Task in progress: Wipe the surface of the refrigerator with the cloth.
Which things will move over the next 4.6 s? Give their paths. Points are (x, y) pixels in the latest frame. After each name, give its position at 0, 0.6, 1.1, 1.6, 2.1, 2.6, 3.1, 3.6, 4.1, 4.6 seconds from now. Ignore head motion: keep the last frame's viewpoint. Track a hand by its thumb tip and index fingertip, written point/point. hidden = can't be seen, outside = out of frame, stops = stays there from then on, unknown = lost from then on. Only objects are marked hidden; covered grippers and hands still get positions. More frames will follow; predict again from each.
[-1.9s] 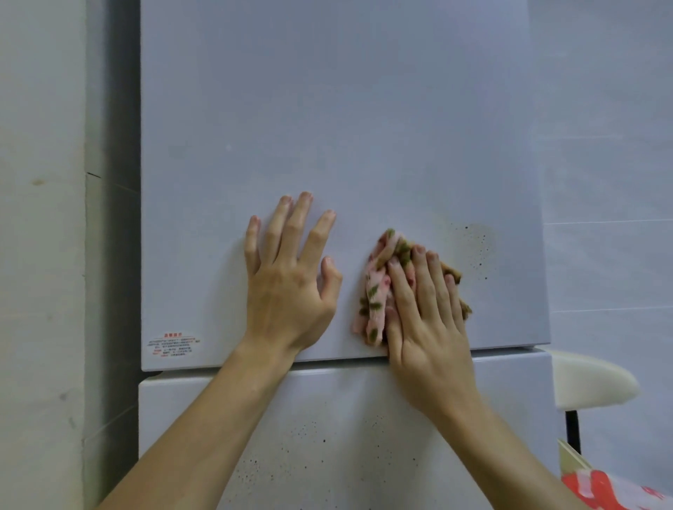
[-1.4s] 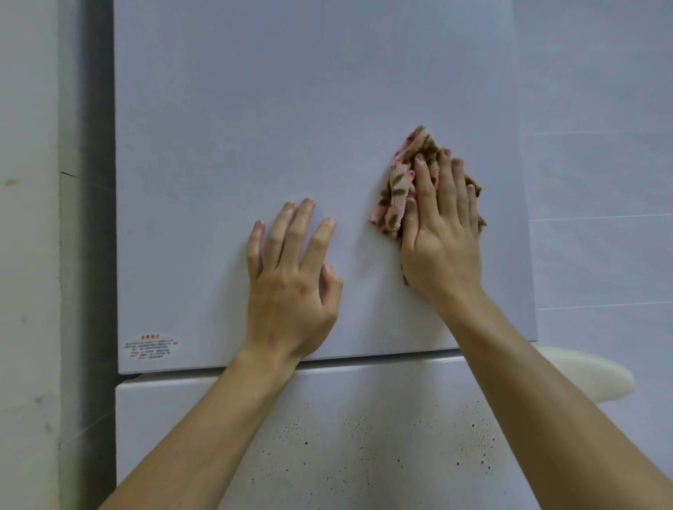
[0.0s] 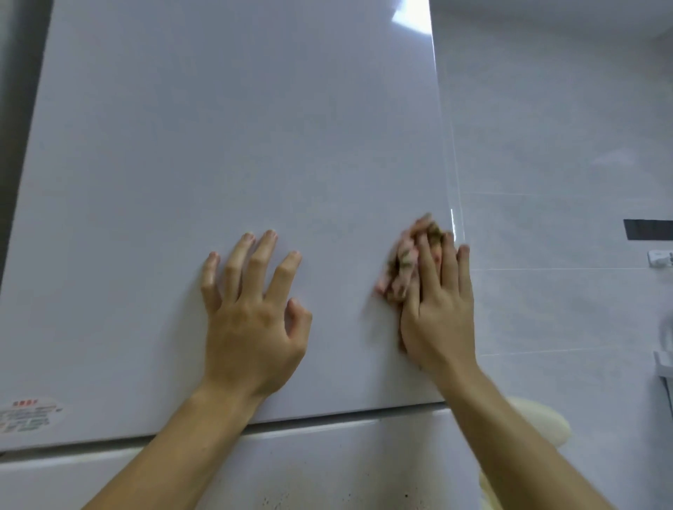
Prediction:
pink cloth with green leaf pattern: (417, 268) (428, 347) (316, 338) (102, 373) (197, 370) (150, 442) outside outside outside outside
left hand: (288, 296)/(287, 254) (287, 297)/(286, 255) (181, 309)/(189, 265) (14, 340)/(35, 289) (97, 359)/(118, 318) (128, 403)/(159, 351) outside (141, 446)/(151, 482) (119, 462)/(130, 489) (89, 400)/(116, 417)
right hand: (416, 273)/(419, 237) (428, 357)/(445, 311) (297, 359)/(312, 307) (67, 403)/(70, 343) (189, 388)/(186, 340) (160, 412)/(134, 362) (257, 343)/(239, 376) (120, 450)/(135, 442) (154, 468)/(177, 443) (170, 505)/outside

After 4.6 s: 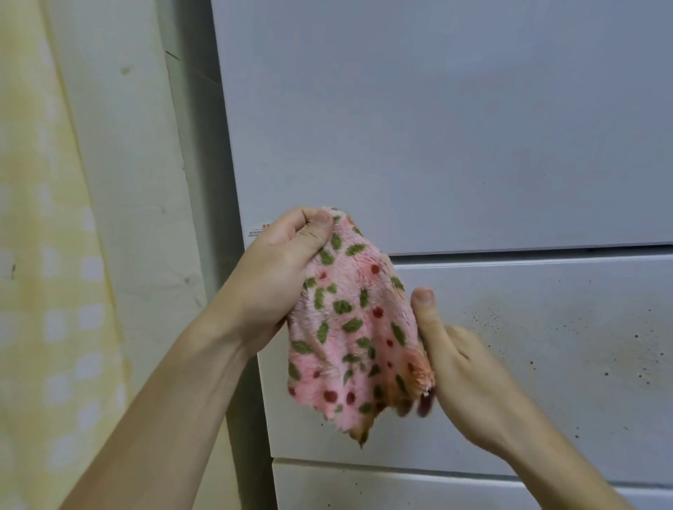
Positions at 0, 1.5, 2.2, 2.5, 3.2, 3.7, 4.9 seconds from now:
pink cloth with green leaf pattern: (353, 328) (347, 237) (303, 120) (303, 217) (440, 187) (645, 174) outside
left hand: (328, 216)/(348, 233) (292, 206)/(287, 200) (182, 168)/(193, 154) (200, 183)/(205, 159) (301, 196)/(288, 144) (356, 189)/(350, 144) (335, 174)/(327, 133)
right hand: (425, 294)/(401, 396) (356, 231)/(413, 172) (242, 123)/(292, 46) (277, 223)/(286, 162) (398, 188)/(440, 120) (608, 165)/(670, 104) (637, 116)/outside

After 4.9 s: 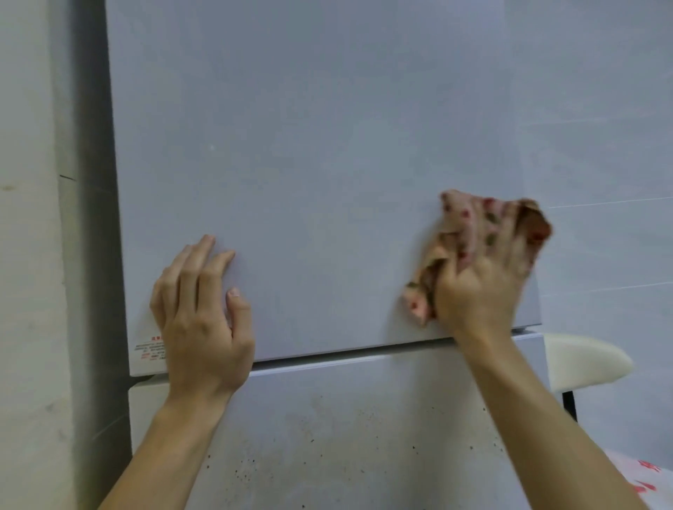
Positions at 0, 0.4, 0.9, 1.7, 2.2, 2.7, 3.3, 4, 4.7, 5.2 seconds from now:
pink cloth with green leaf pattern: (475, 248) (343, 241) (474, 219) (337, 216) (385, 178) (369, 184) (312, 169) (443, 148) (469, 210) (284, 292)
left hand: (229, 289)/(222, 252) (212, 300)/(200, 249) (237, 276)/(224, 234) (192, 276)/(184, 232) (198, 276)/(188, 225) (217, 269)/(206, 222) (209, 260)/(197, 211) (218, 246)/(204, 202) (187, 276)/(171, 230) (190, 284)/(178, 237)
right hand: (451, 245)/(478, 201) (304, 234)/(328, 190) (453, 213)/(468, 180) (324, 221)/(318, 182) (354, 172)/(384, 132) (346, 197)/(348, 157) (284, 168)/(296, 121) (419, 136)/(447, 102) (450, 210)/(458, 173) (268, 301)/(259, 255)

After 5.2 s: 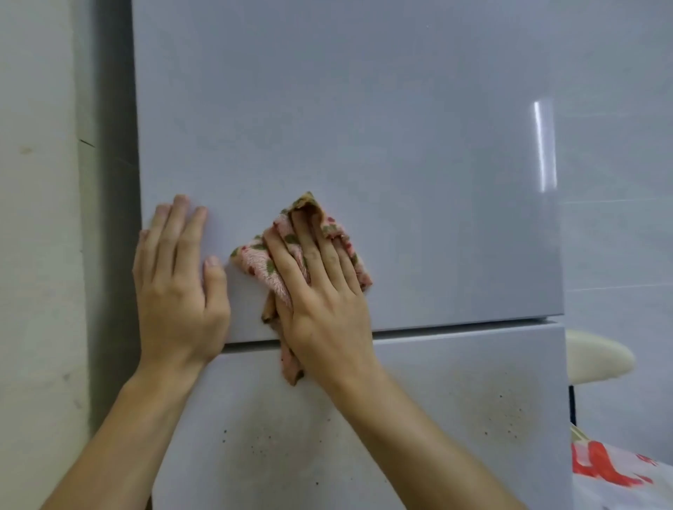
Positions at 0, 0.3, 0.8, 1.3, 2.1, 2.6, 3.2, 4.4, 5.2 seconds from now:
pink cloth with green leaf pattern: (301, 268) (496, 271) (303, 319) (219, 353) (191, 365) outside outside outside outside
left hand: (205, 256)/(193, 207) (221, 282)/(207, 232) (206, 334)/(206, 287) (100, 398)/(84, 346) (86, 415)/(72, 363) (82, 441)/(75, 385) (72, 439)/(75, 383) (174, 467)/(167, 409) (192, 467)/(182, 413)
right hand: (285, 277)/(277, 229) (481, 278)/(477, 235) (277, 334)/(289, 283) (199, 366)/(197, 318) (158, 380)/(171, 325) outside outside outside/(246, 483) outside/(273, 490)

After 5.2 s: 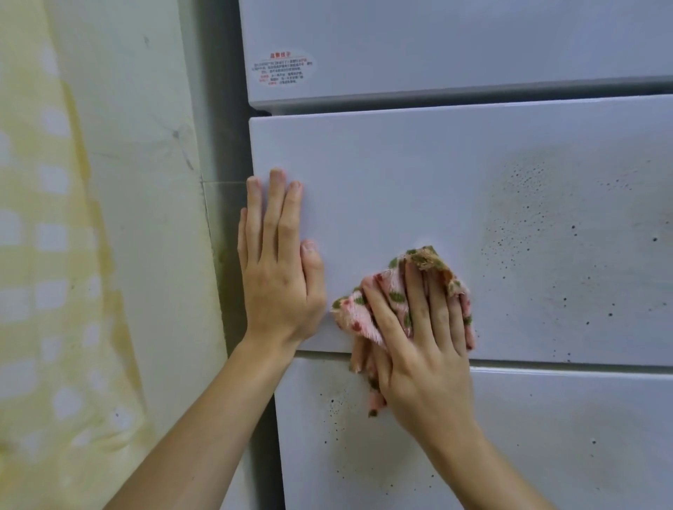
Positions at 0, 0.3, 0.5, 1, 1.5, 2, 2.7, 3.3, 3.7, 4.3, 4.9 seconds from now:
pink cloth with green leaf pattern: (402, 310) (422, 177) (443, 149) (454, 269) (485, 243) (481, 259) (508, 324) (551, 181) (543, 312) (603, 195) (606, 237)
left hand: (300, 240)/(289, 185) (301, 238)/(286, 186) (303, 239)/(287, 186) (334, 240)/(317, 185) (356, 239)/(346, 183) (383, 245)/(371, 188) (383, 244)/(374, 190) (416, 244)/(417, 182) (416, 243)/(416, 182) (448, 242)/(454, 180) (459, 244)/(465, 181)
right hand: (383, 325)/(377, 275) (406, 175)/(401, 125) (417, 152)/(440, 95) (433, 273)/(444, 218) (455, 247)/(484, 196) (458, 262)/(470, 208) (482, 330)/(501, 276) (525, 187)/(562, 127) (518, 319)/(535, 264) (577, 201)/(613, 142) (589, 234)/(609, 180)

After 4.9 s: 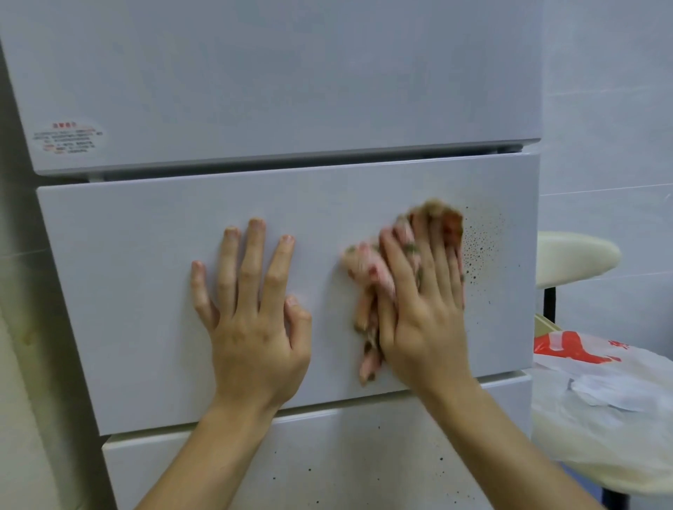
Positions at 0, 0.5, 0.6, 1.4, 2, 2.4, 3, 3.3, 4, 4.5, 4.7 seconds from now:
pink cloth with green leaf pattern: (402, 276) (408, 284) (407, 328) (448, 269) (482, 200) (489, 336) (499, 202) (495, 335) (336, 227) (236, 325) (239, 351)
left hand: (284, 294)/(277, 236) (298, 283)/(293, 222) (304, 283)/(302, 223) (332, 280)/(342, 220) (347, 284)/(340, 222) (380, 292)/(366, 229) (377, 288)/(370, 231) (370, 290)/(367, 231) (226, 312)/(220, 251) (163, 327)/(174, 295) (174, 361)/(187, 327)
right hand: (390, 273)/(397, 227) (394, 285)/(402, 239) (398, 333)/(398, 287) (436, 276)/(453, 242) (472, 205)/(481, 161) (474, 343)/(493, 300) (495, 205)/(521, 163) (479, 335)/(509, 298) (316, 235)/(338, 184) (221, 349)/(204, 296) (229, 370)/(214, 324)

